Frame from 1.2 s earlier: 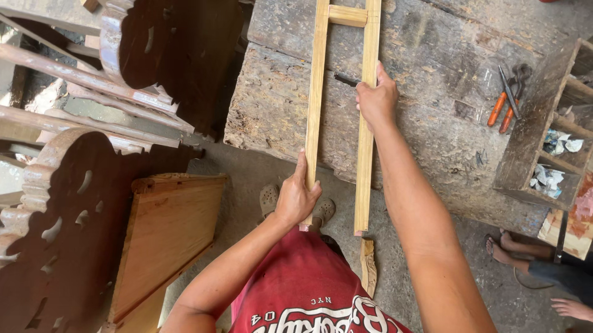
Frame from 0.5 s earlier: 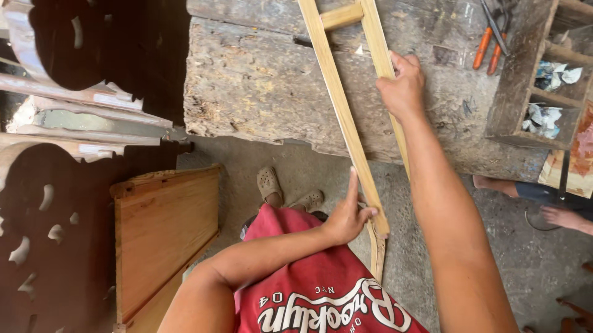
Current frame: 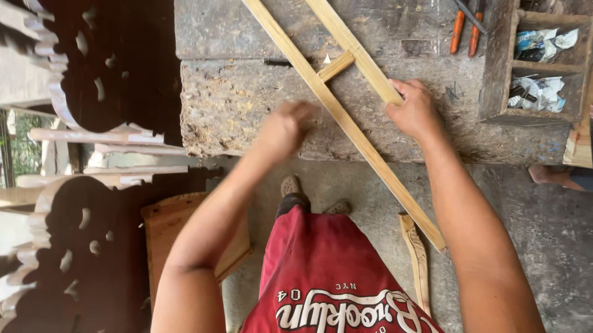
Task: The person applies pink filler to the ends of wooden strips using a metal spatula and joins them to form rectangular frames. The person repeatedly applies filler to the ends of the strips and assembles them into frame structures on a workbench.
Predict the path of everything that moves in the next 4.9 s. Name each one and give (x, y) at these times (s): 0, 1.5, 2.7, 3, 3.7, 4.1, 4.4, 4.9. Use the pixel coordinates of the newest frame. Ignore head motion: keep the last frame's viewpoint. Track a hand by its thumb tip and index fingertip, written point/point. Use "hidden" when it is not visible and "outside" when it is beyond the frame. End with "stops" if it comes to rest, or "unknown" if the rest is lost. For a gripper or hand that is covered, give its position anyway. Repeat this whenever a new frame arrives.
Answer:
H-shaped wooden strip frame: (335, 67) (291, 78) (291, 78) (311, 79) (266, 76) (266, 63) (315, 51) (315, 51)
metal spatula: hidden hidden hidden hidden (544, 40) (547, 88) outside outside
wooden board with pink filler: (581, 141) (581, 141) (581, 141) (581, 141) (581, 141) (581, 141) (581, 141) (592, 97)
left hand: (310, 132)/(316, 117) (411, 11)/outside outside (262, 51)/(263, 10) (264, 78)/(261, 37) (304, 70)/(305, 12) (542, 42)/(580, 19) (534, 54)/(556, 26)

